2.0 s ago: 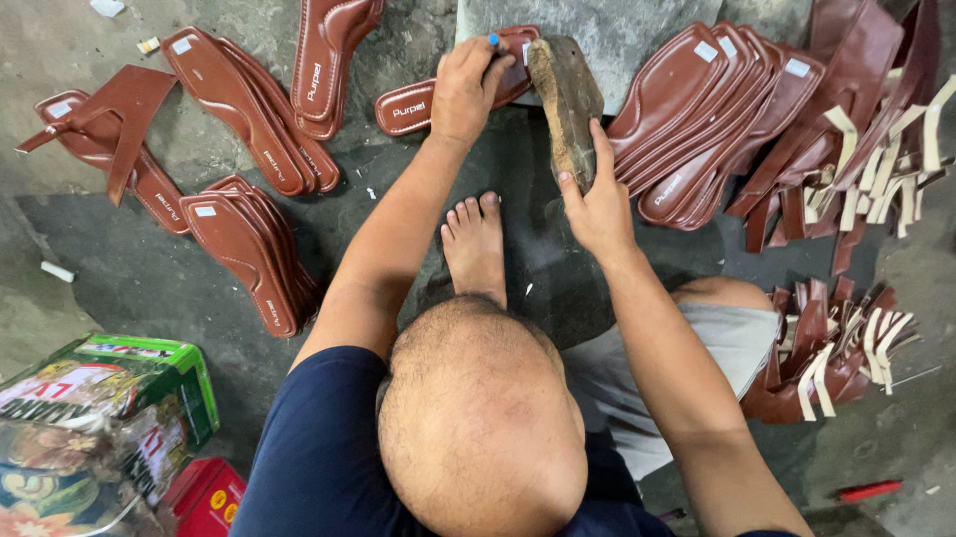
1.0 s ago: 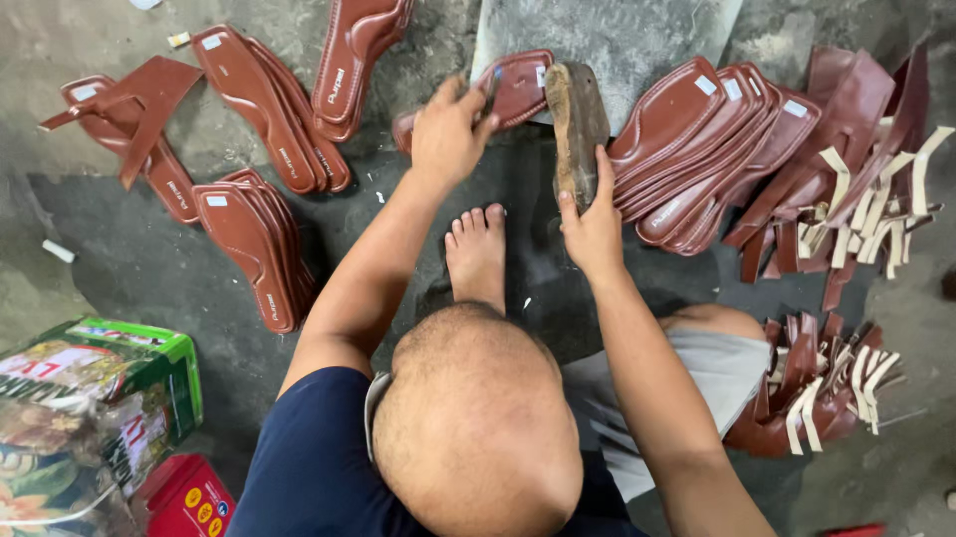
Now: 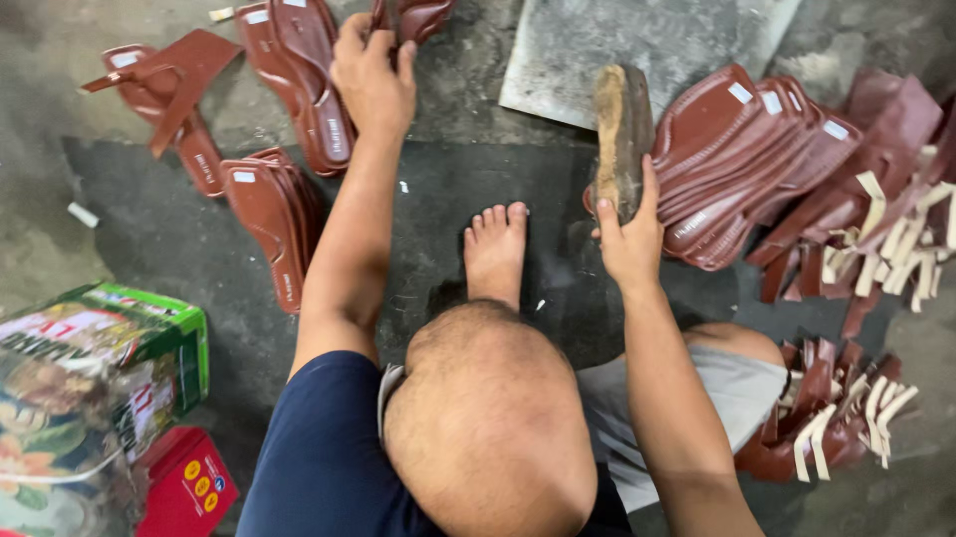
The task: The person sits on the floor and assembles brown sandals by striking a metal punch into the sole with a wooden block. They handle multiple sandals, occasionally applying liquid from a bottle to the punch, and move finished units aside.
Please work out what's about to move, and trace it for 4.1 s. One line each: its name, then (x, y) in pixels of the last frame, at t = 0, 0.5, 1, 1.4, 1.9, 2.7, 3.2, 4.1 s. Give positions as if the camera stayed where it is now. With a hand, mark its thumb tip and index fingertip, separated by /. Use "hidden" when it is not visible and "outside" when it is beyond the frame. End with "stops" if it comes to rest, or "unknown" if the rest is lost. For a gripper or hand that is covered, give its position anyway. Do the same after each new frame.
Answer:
wooden block: (623, 137) (616, 135) (613, 135) (613, 135) (597, 127) (614, 129) (629, 103) (609, 144)
metal punch with blue end: (378, 18) (496, 74) (546, 61) (548, 68) (549, 65) (549, 60) (553, 84) (508, 95)
brown sandal sole: (406, 21) (520, 99) (503, 98) (507, 100) (459, 118) (502, 98) (498, 102) (516, 106)
left hand: (409, 47)/(391, 40) (503, 108)/(486, 99) (561, 84)/(547, 78) (563, 88)/(549, 80) (552, 109)/(555, 92) (562, 82)/(553, 76) (556, 98)/(554, 84) (519, 122)/(504, 107)
right hand: (603, 201)/(650, 155) (603, 204)/(645, 159) (600, 198)/(641, 150) (602, 199)/(643, 151) (588, 180)/(640, 120) (598, 191)/(643, 147) (610, 193)/(677, 134) (593, 204)/(641, 161)

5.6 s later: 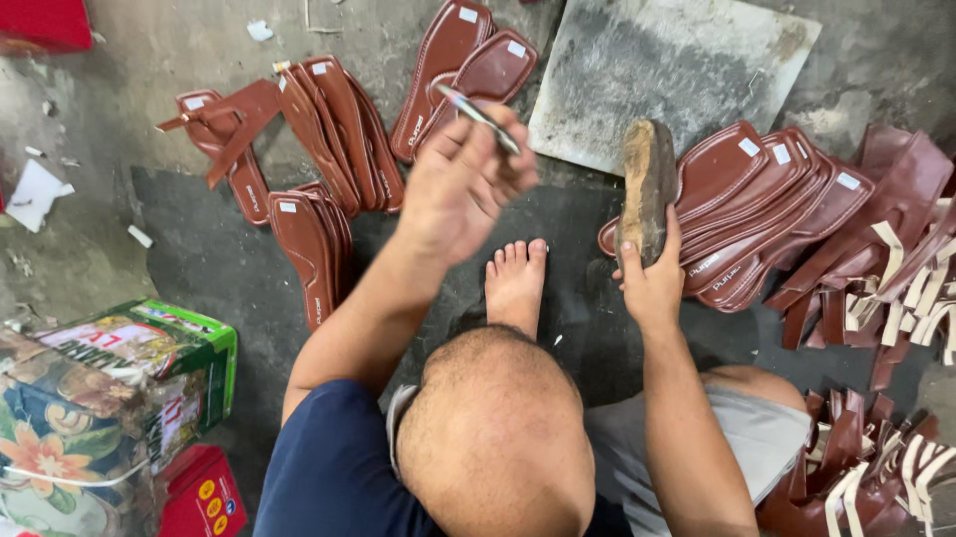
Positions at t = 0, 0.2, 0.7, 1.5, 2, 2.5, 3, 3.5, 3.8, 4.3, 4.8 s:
wooden block: (647, 188) (648, 188) (649, 190) (648, 189) (639, 182) (630, 186) (630, 182) (597, 149) (634, 178) (634, 182) (646, 155)
metal punch with blue end: (478, 118) (515, 141) (511, 164) (477, 98) (535, 130) (563, 116) (573, 132) (562, 118) (555, 110) (566, 115) (571, 132)
brown sandal sole: (481, 87) (481, 87) (481, 87) (487, 86) (543, 143) (527, 146) (529, 147) (514, 162) (531, 144) stops
left hand: (480, 129)/(503, 121) (511, 155)/(540, 140) (514, 180)/(538, 168) (481, 118)/(469, 107) (537, 160)/(524, 147) (575, 137)/(563, 125) (579, 144)/(573, 130) (566, 156)/(572, 134) (570, 132)/(565, 125) (583, 133)/(567, 130) (576, 141)/(573, 127)
right hand: (627, 244)/(673, 208) (629, 245)/(675, 209) (629, 247)/(678, 209) (623, 249)/(676, 208) (624, 247)/(666, 199) (618, 247)/(658, 199) (616, 241)/(656, 193) (593, 226)/(630, 171) (619, 235)/(665, 190) (618, 242)/(662, 200) (626, 233)/(684, 179)

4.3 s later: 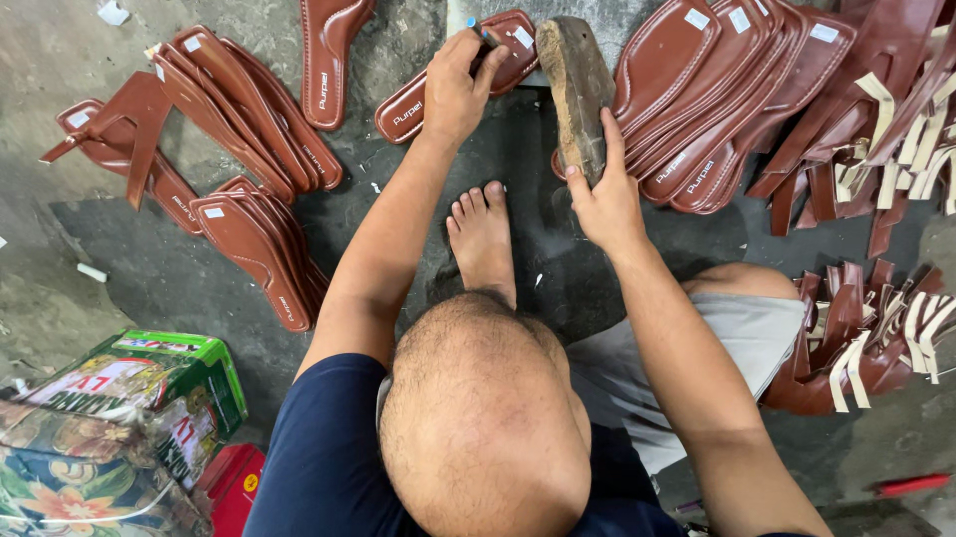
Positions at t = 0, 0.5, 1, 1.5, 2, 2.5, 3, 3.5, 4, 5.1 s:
wooden block: (577, 95) (572, 66) (554, 65) (571, 107) (573, 110) (580, 104) (563, 105) (564, 105) (541, 87) (555, 105)
metal punch with blue end: (480, 33) (493, 51) (492, 49) (427, 79) (224, 81) (342, 62) (461, 47) (465, 50) (485, 78) (463, 50)
brown sandal sole: (453, 81) (453, 81) (448, 83) (446, 93) (233, 116) (245, 120) stops
brown sandal sole: (329, 45) (329, 45) (329, 45) (329, 45) (329, 45) (351, 43) (428, 96) (433, 96) (434, 106) (432, 98)
left hand: (505, 51)/(486, 51) (502, 61)/(494, 45) (501, 74)/(491, 56) (447, 106)/(432, 97) (281, 87)/(264, 87) (367, 76)/(348, 66) (480, 69)/(464, 59) (485, 70)/(471, 63) (490, 91)/(481, 73) (486, 66)/(477, 55)
right hand: (573, 169)/(612, 109) (570, 166)/(621, 86) (553, 164)/(597, 94) (567, 183)/(606, 130) (569, 184)/(609, 124) (572, 178)/(615, 121) (565, 179)/(597, 116) (566, 179)/(598, 117) (546, 180)/(586, 103) (556, 181)/(591, 120)

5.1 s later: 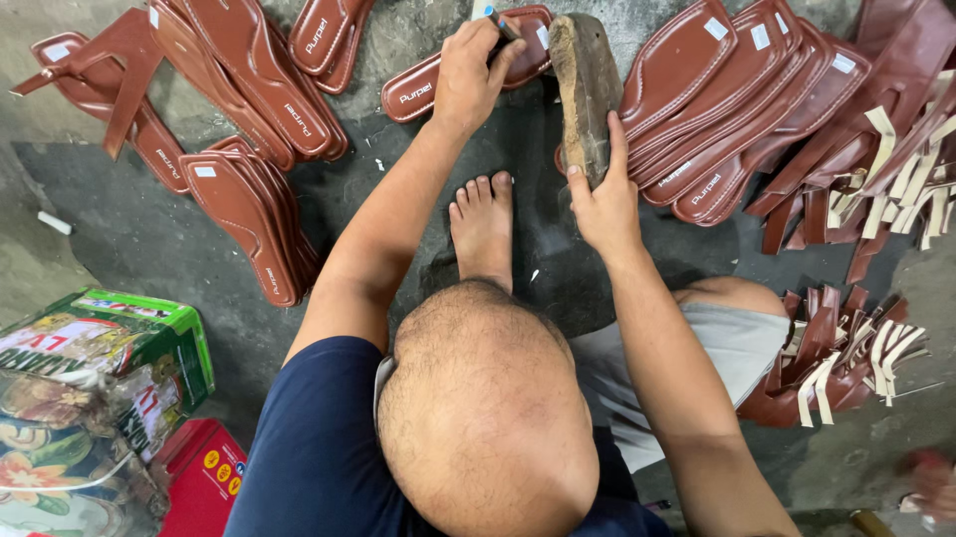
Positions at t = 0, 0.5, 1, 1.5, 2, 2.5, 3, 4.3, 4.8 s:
wooden block: (584, 92) (584, 73) (580, 77) (584, 91) (579, 89) (583, 103) (591, 98) (582, 101) (582, 99)
metal punch with blue end: (499, 24) (517, 36) (493, 24) (528, 77) (530, 96) (457, 45) (245, 65) (488, 17) (495, 21)
brown sandal sole: (463, 69) (454, 67) (453, 65) (451, 67) (451, 67) (463, 66) (267, 61) (243, 59) (243, 59)
brown sandal sole: (324, 22) (324, 22) (324, 22) (324, 22) (324, 22) (324, 22) (324, 22) (472, 69) (473, 69)
left hand: (521, 43)/(513, 30) (517, 56)/(511, 30) (508, 35)/(501, 12) (503, 75)/(542, 85) (554, 126)/(577, 117) (484, 72)/(459, 61) (279, 55)/(291, 69) (513, 37)/(500, 22) (517, 40)/(499, 37)
right hand: (576, 170)/(618, 112) (576, 168)/(639, 85) (570, 170)/(615, 118) (567, 171)/(612, 115) (568, 175)/(614, 120) (572, 176)/(615, 122) (579, 174)/(626, 118) (574, 176)/(616, 118) (574, 175)/(614, 118)

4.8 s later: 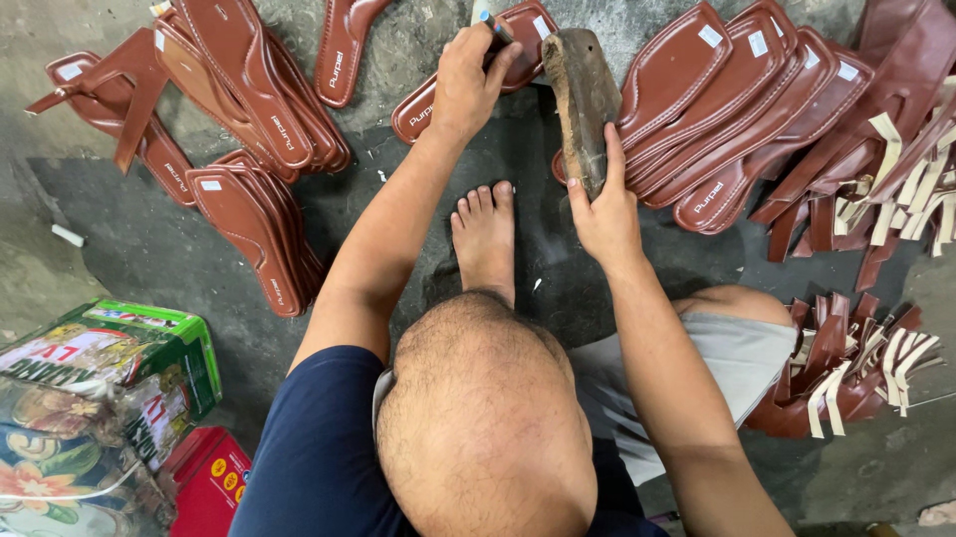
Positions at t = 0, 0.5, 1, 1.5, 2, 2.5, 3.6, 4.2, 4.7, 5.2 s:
wooden block: (583, 104) (580, 106) (526, 38) (581, 93) (581, 93) (543, 66) (598, 100) stops
metal punch with blue end: (494, 28) (506, 37) (500, 26) (495, 15) (501, 15) hidden (532, 156) (527, 128) (563, 154) (551, 161)
brown sandal sole: (469, 78) (468, 79) (449, 105) (467, 74) (469, 73) (448, 98) (481, 75) stops
left hand: (517, 47)/(499, 45) (518, 55)/(509, 42) (505, 79)/(511, 49) (518, 38)/(509, 33) (522, 39)/(510, 34) (509, 62)/(516, 41) (579, 179)/(578, 142) (570, 163)/(556, 111) (569, 205)/(604, 116) (578, 219)/(614, 108)
right hand: (575, 181)/(616, 123) (574, 177)/(613, 118) (536, 145)/(577, 71) (572, 170)/(616, 114) (571, 167)/(617, 112) (531, 170)/(597, 94) (571, 188)/(628, 128) (604, 179)/(603, 140) (592, 191)/(605, 179) (652, 166)/(662, 120)

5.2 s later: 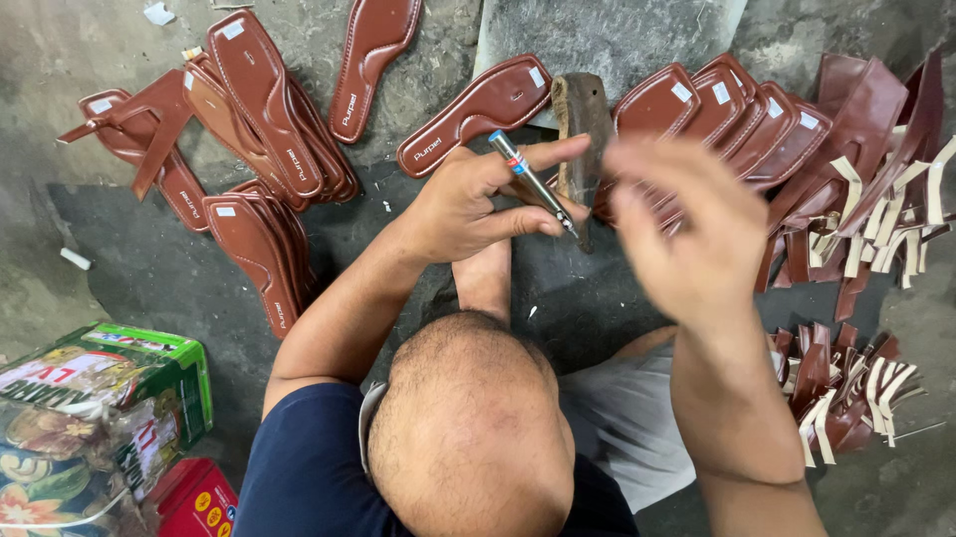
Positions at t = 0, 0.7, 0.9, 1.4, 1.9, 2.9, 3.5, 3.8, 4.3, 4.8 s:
wooden block: (584, 134) (584, 134) (584, 134) (564, 151) (589, 143) (564, 140) (561, 140) (544, 110) (569, 114) (571, 120)
metal punch with blue end: (533, 182) (462, 108) (451, 123) (255, 143) (366, 54) (485, 67) (496, 77) (495, 72) (493, 63) (493, 61)
brown sandal sole: (475, 112) (475, 114) (464, 113) (262, 110) stops
brown sandal sole: (367, 60) (367, 60) (367, 60) (367, 60) (370, 51) (464, 103) (461, 104) (443, 124) (461, 100) (467, 101)
left hand: (558, 233)/(584, 137) (486, 135)/(468, 123) (463, 146)/(448, 126) (291, 133)/(273, 140) (390, 75)/(372, 80) (503, 81)/(493, 75) (510, 91)/(499, 82) (508, 114)/(508, 93) (508, 80)/(502, 72) (509, 75)/(506, 67)
right hand: (619, 185)/(622, 145) (590, 239)/(595, 219) (565, 252)/(566, 236) (548, 220)/(590, 185) (573, 215)/(605, 176) (560, 211)/(591, 169) (559, 207)/(595, 162) (537, 189)/(582, 122) (561, 186)/(602, 128) (563, 193)/(600, 138)

